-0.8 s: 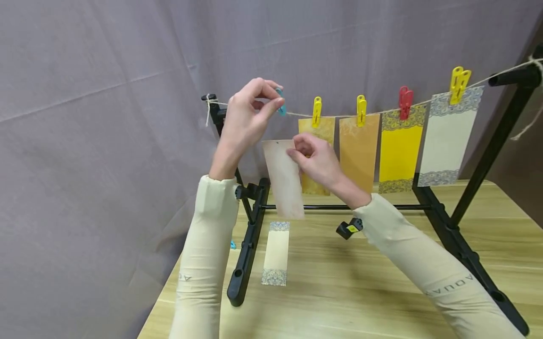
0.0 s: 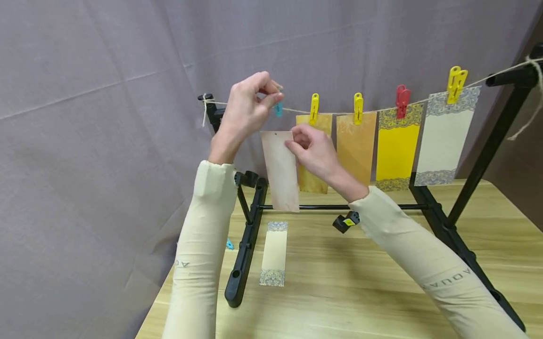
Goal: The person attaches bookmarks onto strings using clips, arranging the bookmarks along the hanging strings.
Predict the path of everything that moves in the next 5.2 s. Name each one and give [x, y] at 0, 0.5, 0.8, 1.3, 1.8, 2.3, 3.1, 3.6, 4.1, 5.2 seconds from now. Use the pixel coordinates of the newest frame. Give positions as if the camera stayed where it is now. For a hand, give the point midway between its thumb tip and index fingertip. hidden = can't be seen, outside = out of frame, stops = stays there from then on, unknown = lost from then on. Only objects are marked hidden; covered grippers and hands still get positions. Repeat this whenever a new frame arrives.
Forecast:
pale pink bookmark: [281, 171] [282, 163] [279, 158] [279, 153] stops
blue clothespin: [278, 105] [283, 103] [281, 108] [282, 112] [284, 115] [282, 110] stops
left hand: [287, 97] [288, 96] [288, 100] [288, 105] [292, 108] [287, 111] [267, 146] [251, 174] [247, 192] [244, 227]
right hand: [296, 141] [299, 134] [299, 129] [298, 124] [299, 134] [303, 163] [304, 201] [299, 211] [295, 212] [301, 221]

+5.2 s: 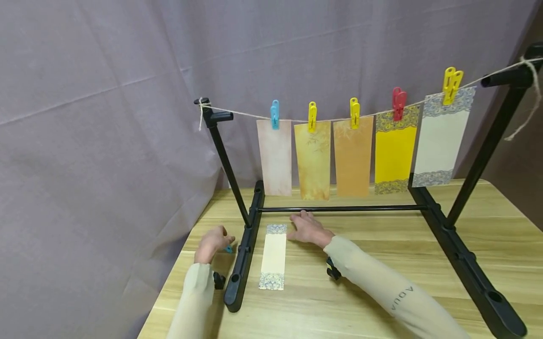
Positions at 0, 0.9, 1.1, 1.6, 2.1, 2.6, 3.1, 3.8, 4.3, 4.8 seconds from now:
cream bookmark with patterned ends: [273, 256] [273, 256] [273, 256] [274, 259] [274, 259] [274, 254] [274, 257] [270, 244] [263, 224] [255, 209]
blue clothespin: [228, 249] [226, 244] [225, 239] [222, 233] [218, 218] [222, 214] [229, 204] [238, 186] [237, 175] [235, 156]
left hand: [239, 236] [236, 243] [238, 238] [234, 228] [231, 216] [232, 209] [236, 199] [244, 184] [244, 174] [246, 156]
right hand: [297, 226] [290, 230] [290, 232] [291, 230] [290, 225] [291, 218] [287, 219] [277, 208] [273, 190] [273, 179]

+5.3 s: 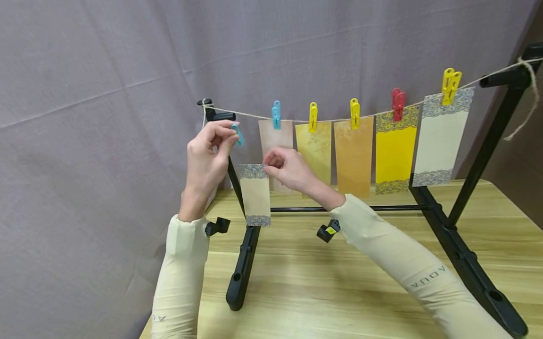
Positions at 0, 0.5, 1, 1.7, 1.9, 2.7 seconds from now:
cream bookmark with patterned ends: [255, 195] [256, 184] [247, 174] [244, 163] [242, 162] hidden
blue clothespin: [238, 136] [245, 120] [244, 111] [241, 105] [240, 105] hidden
left hand: [247, 136] [251, 117] [251, 106] [246, 99] [247, 99] unknown
right hand: [273, 167] [273, 155] [267, 143] [260, 132] [260, 131] unknown

